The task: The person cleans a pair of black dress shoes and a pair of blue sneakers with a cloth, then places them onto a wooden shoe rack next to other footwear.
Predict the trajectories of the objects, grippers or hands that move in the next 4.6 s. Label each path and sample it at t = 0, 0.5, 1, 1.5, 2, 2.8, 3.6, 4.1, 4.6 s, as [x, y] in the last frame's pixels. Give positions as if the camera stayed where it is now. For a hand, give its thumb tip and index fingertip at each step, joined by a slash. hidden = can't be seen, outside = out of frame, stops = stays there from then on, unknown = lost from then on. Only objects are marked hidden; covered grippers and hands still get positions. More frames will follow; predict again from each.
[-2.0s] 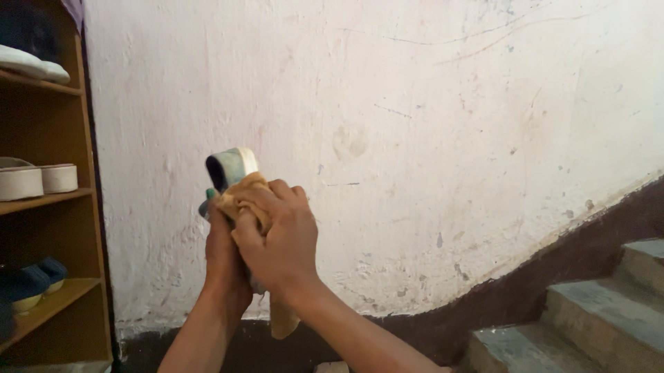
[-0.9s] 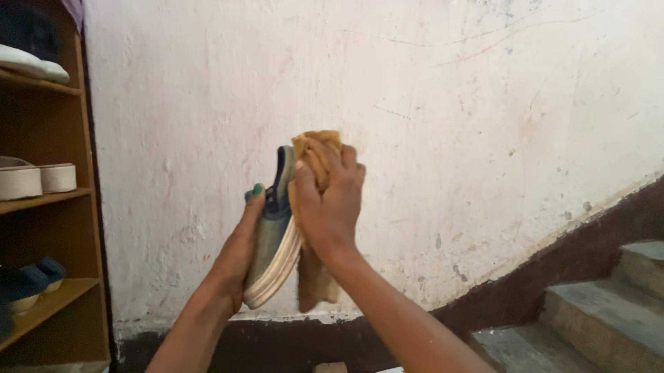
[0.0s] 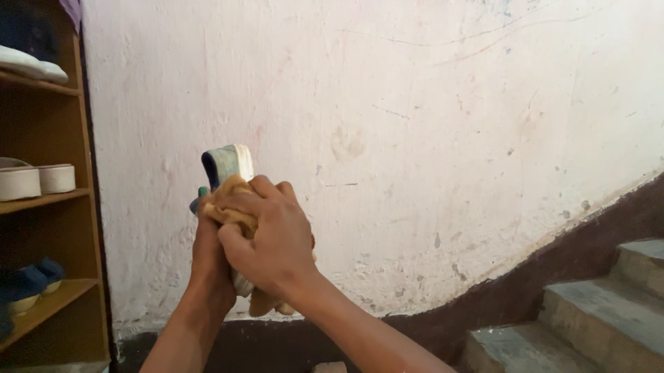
blue slip-on sneaker: [228, 172] [229, 210] [261, 225] [240, 229] [226, 190] [254, 244] [245, 272] [242, 224] [208, 180]
tan cleaning cloth: [237, 207] [268, 226] [297, 172] [253, 196] [232, 227] [343, 281] [359, 274] [358, 282] [291, 291]
left hand: [206, 193]/[250, 194] [197, 183]/[241, 188] [243, 190]/[283, 213] [221, 192]/[260, 198] [197, 202]/[247, 205] [246, 210]/[267, 240] [252, 239]/[252, 271] [150, 185]/[197, 207] [186, 187]/[235, 186]
right hand: [229, 227]/[222, 203] [255, 185]/[245, 187] [290, 159]/[290, 127] [253, 211]/[233, 179] [230, 239]/[214, 230] [289, 213]/[282, 173] [308, 243]/[293, 224] [306, 241]/[311, 235] [246, 226]/[254, 225]

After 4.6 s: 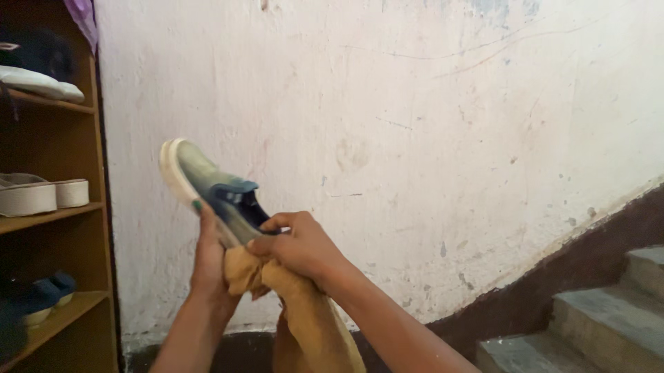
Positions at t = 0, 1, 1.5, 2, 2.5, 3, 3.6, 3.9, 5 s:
blue slip-on sneaker: [220, 197] [197, 228] [178, 244] [140, 279] [128, 326] [122, 359] outside outside outside
tan cleaning cloth: [301, 306] [304, 335] [279, 324] [241, 356] outside outside outside outside outside
left hand: [199, 204]/[246, 202] [170, 222]/[217, 221] [147, 241]/[205, 236] [130, 284]/[179, 268] [121, 331]/[167, 303] [121, 349]/[164, 324] outside outside outside
right hand: [256, 241]/[264, 240] [232, 282]/[226, 255] [219, 258]/[223, 241] [163, 315]/[164, 294] [153, 353]/[152, 329] [154, 366]/[159, 351] outside outside outside

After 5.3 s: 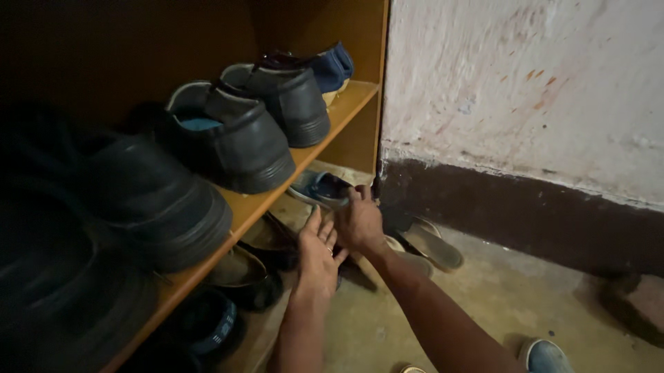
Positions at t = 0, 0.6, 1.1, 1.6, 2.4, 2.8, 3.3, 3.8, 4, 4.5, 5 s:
blue slip-on sneaker: [322, 190] [309, 182] stops
blue slip-on sneaker: [547, 360] [547, 360] [547, 360] [547, 360] [547, 360] [547, 360] [547, 360] [547, 360] [547, 360] [524, 369] [513, 354]
tan cleaning cloth: [363, 265] [354, 276] [373, 279] [417, 299] [496, 359] outside outside outside outside outside outside
left hand: [312, 212]/[322, 209] [312, 214]/[325, 214] [322, 214]/[332, 215] [359, 232]/[368, 236] [424, 288]/[426, 298] [512, 311]/[506, 321] [576, 332]/[568, 351] [588, 356]/outside [597, 361]/outside [573, 367]/outside [533, 364]/[510, 365]
right hand: [339, 211]/[347, 192] [331, 215]/[333, 203] [345, 224]/[346, 211] [371, 238]/[377, 239] [433, 321]/[431, 305] [504, 349]/[509, 334] [554, 361]/[574, 345] outside/[577, 355] outside/[578, 360] [569, 368]/[577, 365] [541, 364]/[526, 354]

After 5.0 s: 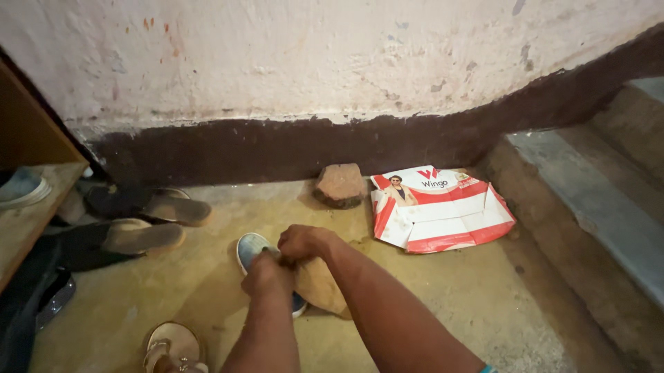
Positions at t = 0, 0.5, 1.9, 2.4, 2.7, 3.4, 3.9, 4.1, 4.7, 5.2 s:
blue slip-on sneaker: [259, 261] [270, 191] outside hidden hidden hidden hidden hidden hidden hidden
tan cleaning cloth: [320, 285] [311, 257] [400, 111] [409, 40] outside hidden outside hidden hidden outside
left hand: [287, 260]/[278, 269] [259, 202]/[255, 212] outside outside outside unknown
right hand: [290, 257]/[284, 255] [292, 221]/[289, 214] outside outside unknown

